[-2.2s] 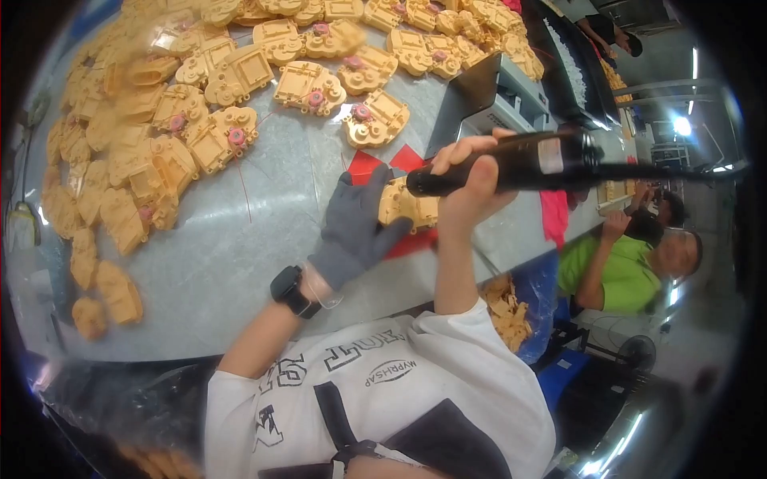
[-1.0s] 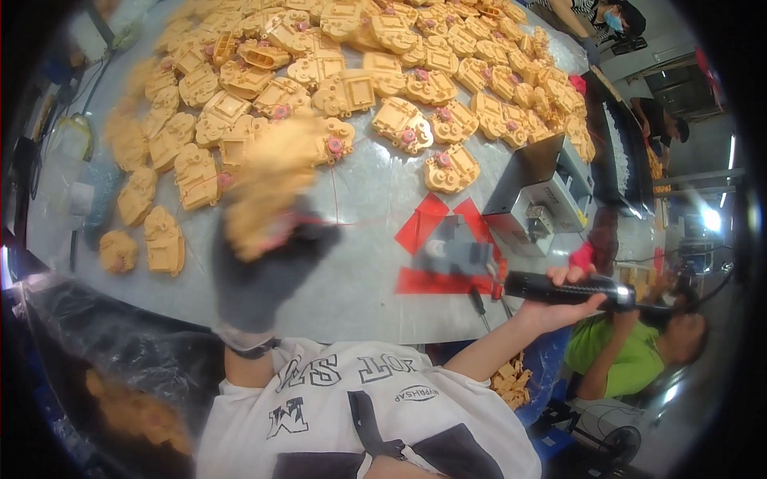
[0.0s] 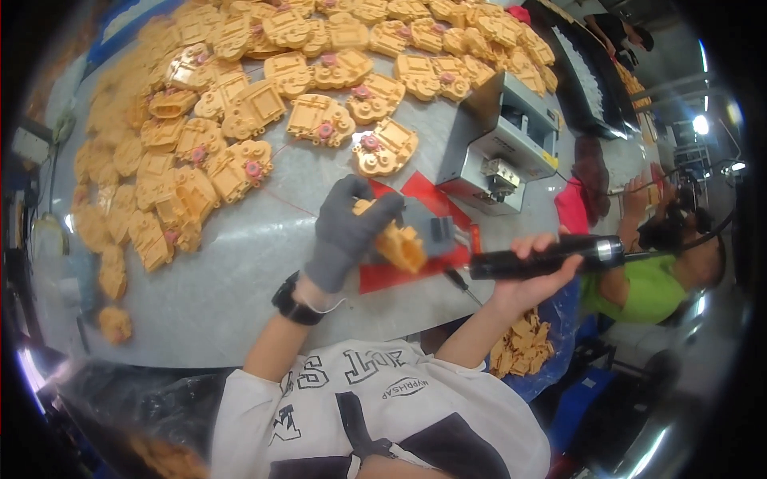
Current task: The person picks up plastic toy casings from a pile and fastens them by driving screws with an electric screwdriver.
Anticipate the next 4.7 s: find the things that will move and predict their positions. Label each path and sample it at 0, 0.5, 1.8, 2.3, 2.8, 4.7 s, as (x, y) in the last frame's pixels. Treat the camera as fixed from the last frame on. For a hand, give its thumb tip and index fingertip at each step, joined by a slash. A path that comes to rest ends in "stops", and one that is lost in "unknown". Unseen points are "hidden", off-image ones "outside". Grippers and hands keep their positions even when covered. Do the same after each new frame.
black electric screwdriver: (545, 257) (547, 261) (562, 254) (545, 239) (543, 238) (529, 239)
yellow plastic toy casing: (392, 237) (413, 223) (416, 233) (419, 233) (420, 233) hidden
left hand: (395, 198)/(370, 202) (397, 202)/(380, 194) (380, 258)/(382, 225) (384, 263)/(390, 230) (384, 262)/(390, 230) unknown
right hand: (581, 258)/(563, 227) (580, 262)/(564, 234) (576, 275)/(567, 211) (554, 254)/(545, 200) (543, 251)/(543, 195) (512, 255)/(520, 205)

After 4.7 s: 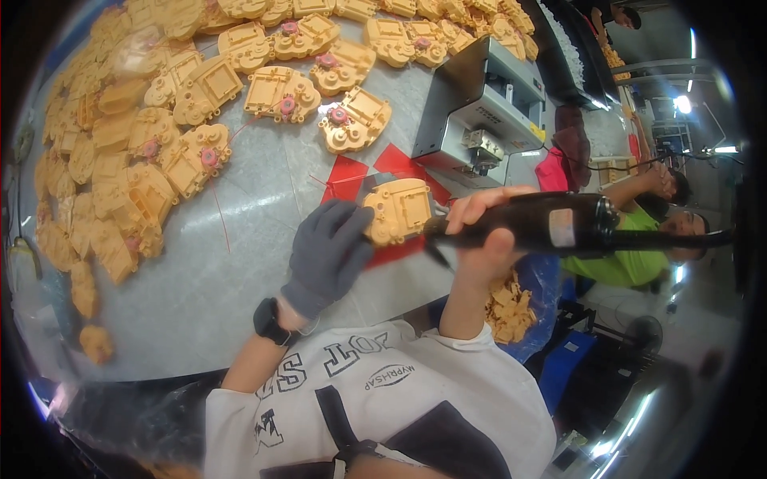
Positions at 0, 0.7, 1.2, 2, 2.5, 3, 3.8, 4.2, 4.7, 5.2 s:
black electric screwdriver: (525, 224) (563, 198) (605, 213) (507, 240) (500, 252) (516, 268) (487, 256) (480, 243) (568, 141) (576, 152)
right hand: (507, 243)/(513, 185) (567, 175)/(579, 159) (627, 222)/(628, 165) (536, 278)/(499, 190) (544, 291)/(511, 202) (544, 308)/(531, 217) (470, 283)/(474, 207) (448, 273)/(460, 196) (582, 130)/(580, 117) (585, 133)/(584, 123)

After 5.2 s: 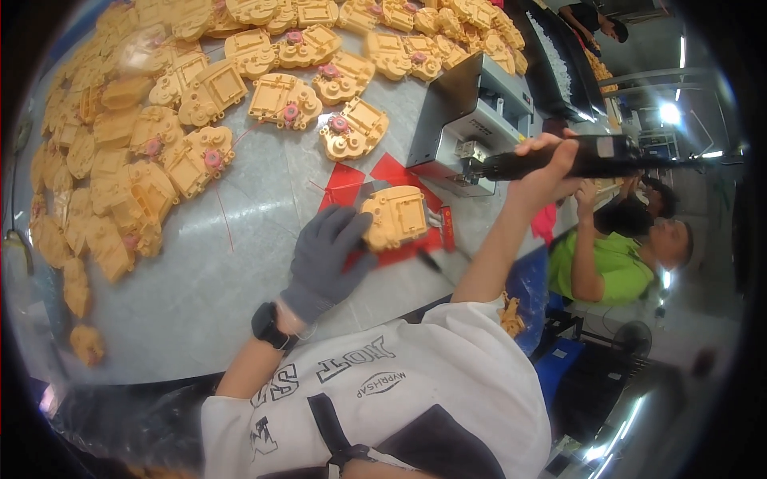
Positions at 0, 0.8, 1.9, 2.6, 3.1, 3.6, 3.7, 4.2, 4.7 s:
black electric screwdriver: (561, 158) (495, 165) (474, 154) (566, 239) (540, 219) (531, 227) (534, 238) (549, 253) (569, 178)
yellow plastic toy casing: (392, 216) (390, 218) (391, 219) (379, 199) hidden hidden hidden hidden hidden
yellow plastic toy casing: (86, 344) (86, 344) (86, 344) (86, 344) (79, 343) (175, 198) (357, 194) (399, 215) (396, 218)
right hand: (569, 140)/(568, 132) (473, 174)/(478, 121) (442, 158)/(450, 124) (609, 254)/(588, 209) (580, 215)/(556, 186) (577, 229)/(552, 196) (579, 240)/(555, 205) (585, 261)/(566, 229) (580, 160)/(576, 146)

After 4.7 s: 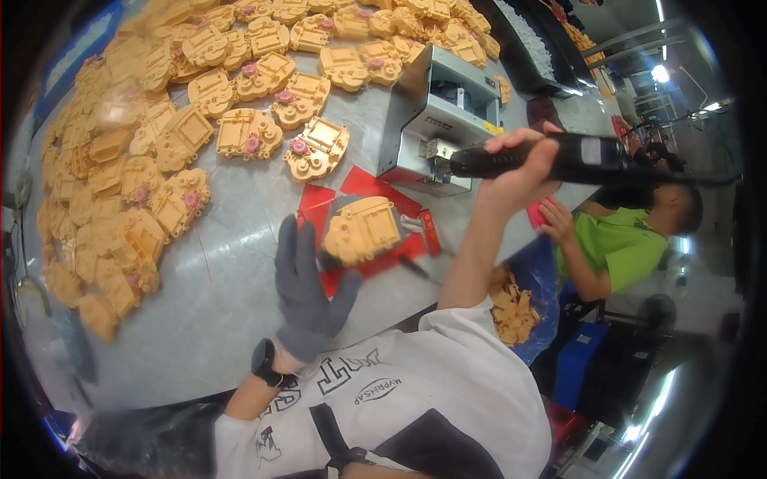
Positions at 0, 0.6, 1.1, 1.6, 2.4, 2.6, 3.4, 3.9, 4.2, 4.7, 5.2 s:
black electric screwdriver: (539, 159) (534, 158) (509, 241) (485, 230) (474, 230) (471, 230) (517, 129) (463, 271) (440, 273) (417, 255) (410, 253)
left hand: (351, 274)/(310, 223) (353, 268)/(343, 225) stops
right hand: (546, 137)/(544, 122) (538, 139)/(536, 123) (538, 255)/(520, 186) (488, 255)/(482, 186) (466, 256)/(463, 186) (464, 256)/(459, 179) (515, 111)/(519, 104) (483, 326)/(467, 219) (438, 328)/(435, 220) (397, 293)/(397, 210) (387, 296)/(381, 200)

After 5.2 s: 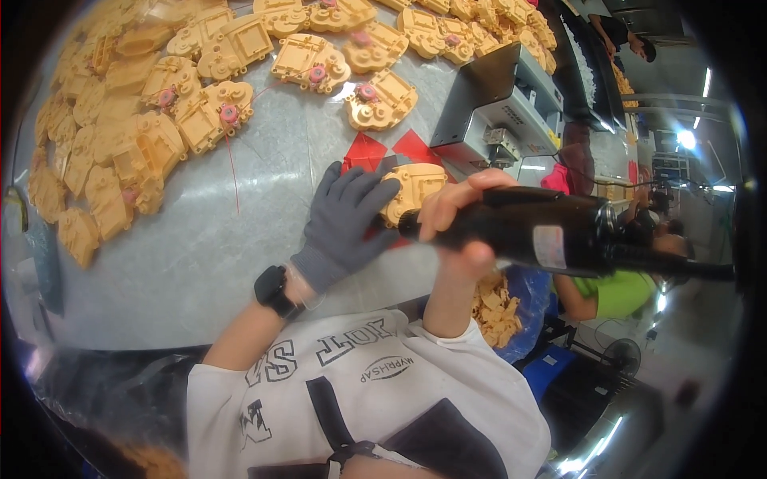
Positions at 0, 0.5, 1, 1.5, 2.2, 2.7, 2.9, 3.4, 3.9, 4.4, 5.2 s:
black electric screwdriver: (508, 229) (513, 224) (583, 156) (556, 190) (531, 147) (511, 133) (522, 141) (576, 251) (548, 229) (537, 228) (543, 239)
yellow plastic toy casing: (413, 192) (414, 191) (415, 195) (414, 193) (415, 196) (412, 198) (408, 195) (422, 221) hidden hidden hidden
yellow plastic toy casing: (108, 201) (108, 201) (108, 201) (108, 201) (108, 201) (108, 201) (108, 201) (108, 201) (108, 201) (152, 213) (261, 220)
left hand: (388, 232)/(394, 184) (388, 230)/(393, 183) (388, 230)/(390, 181) (389, 229)/(390, 180) (389, 231)/(392, 184) (390, 231)/(393, 180) (401, 215)/(394, 165) (382, 223)/(405, 174) unknown
right hand: (480, 266)/(481, 169) (463, 263)/(468, 172) (594, 142)/(593, 134) (576, 214)/(549, 140) (529, 148)/(509, 109) (479, 134)/(487, 102) (496, 142)/(497, 109) (617, 270)/(606, 228) (590, 236)/(570, 199) (573, 228)/(554, 196) (576, 243)/(561, 216)

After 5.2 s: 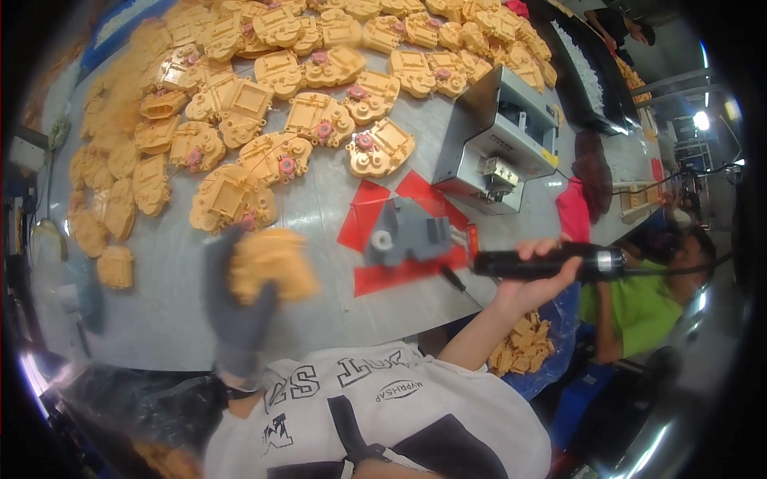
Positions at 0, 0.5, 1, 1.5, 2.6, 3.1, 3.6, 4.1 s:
black electric screwdriver: (548, 262) (553, 270) (602, 193) (559, 257) (531, 247) (527, 250) (522, 246) (572, 239)
yellow plastic toy casing: (271, 266) (422, 231) (416, 234) stops
left hand: (276, 283)/(239, 236) (422, 252)/(399, 202) (402, 269)/(385, 216) (387, 269)/(386, 230) (375, 267)/(383, 235) stops
right hand: (582, 262)/(566, 236) (584, 270)/(568, 244) (618, 177)/(607, 154) (582, 276)/(565, 209) (522, 267)/(521, 209) (526, 272)/(525, 212) (514, 260)/(517, 212) (582, 237)/(576, 194)

